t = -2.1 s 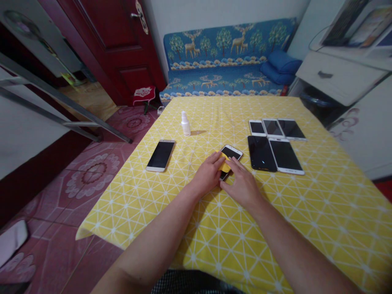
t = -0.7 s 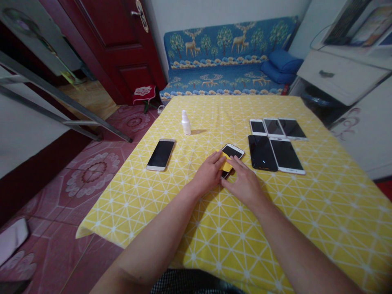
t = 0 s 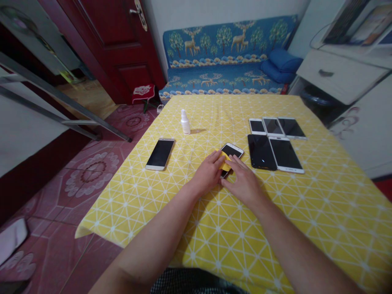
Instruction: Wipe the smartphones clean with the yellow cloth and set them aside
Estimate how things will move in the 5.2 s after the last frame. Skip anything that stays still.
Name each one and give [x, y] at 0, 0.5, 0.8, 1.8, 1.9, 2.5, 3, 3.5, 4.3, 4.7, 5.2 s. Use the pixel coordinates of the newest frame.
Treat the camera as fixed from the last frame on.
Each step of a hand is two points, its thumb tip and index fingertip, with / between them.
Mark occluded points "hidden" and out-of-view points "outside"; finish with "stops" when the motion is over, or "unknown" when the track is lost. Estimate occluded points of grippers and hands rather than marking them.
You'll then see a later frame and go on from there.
right hand: [223, 177]/[222, 160] [223, 178]/[222, 160] [223, 178]/[222, 160] [223, 178]/[222, 160] [223, 178]/[222, 160] [223, 178]/[222, 160] [223, 176]/[223, 159] [223, 172]/[233, 150] stops

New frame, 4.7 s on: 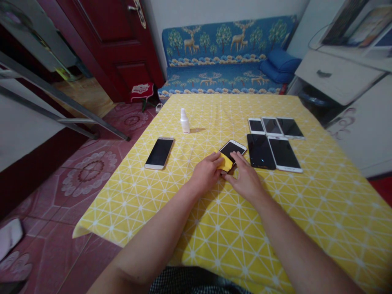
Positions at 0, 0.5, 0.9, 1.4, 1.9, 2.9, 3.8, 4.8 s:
white smartphone in dark case: [230, 155] [229, 154] [230, 154] [230, 154] [230, 155] [224, 161] [215, 171] [216, 173]
left hand: [218, 169]/[227, 164] [222, 171]/[225, 172] [225, 168]/[228, 169] [222, 168]/[228, 170] [221, 167]/[225, 158] [219, 167]/[224, 159] [215, 165]/[223, 161] [208, 157]/[210, 157]
right hand: [226, 173]/[229, 152] [228, 172]/[230, 151] [228, 170]/[230, 150] [227, 171]/[231, 151] [225, 170]/[233, 152] [226, 178]/[226, 154] [223, 171]/[223, 153] [231, 166]/[228, 163]

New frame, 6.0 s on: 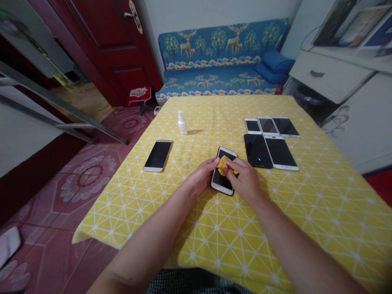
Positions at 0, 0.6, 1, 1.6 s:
yellow cloth: [225, 166] [221, 166] [219, 161] [220, 163]
left hand: [222, 158]/[226, 162] [217, 153]/[226, 158] [211, 151]/[224, 153] [213, 151]/[223, 154]
right hand: [225, 167]/[221, 161] [223, 168]/[219, 160] [228, 167]/[223, 166] [224, 167]/[224, 170]

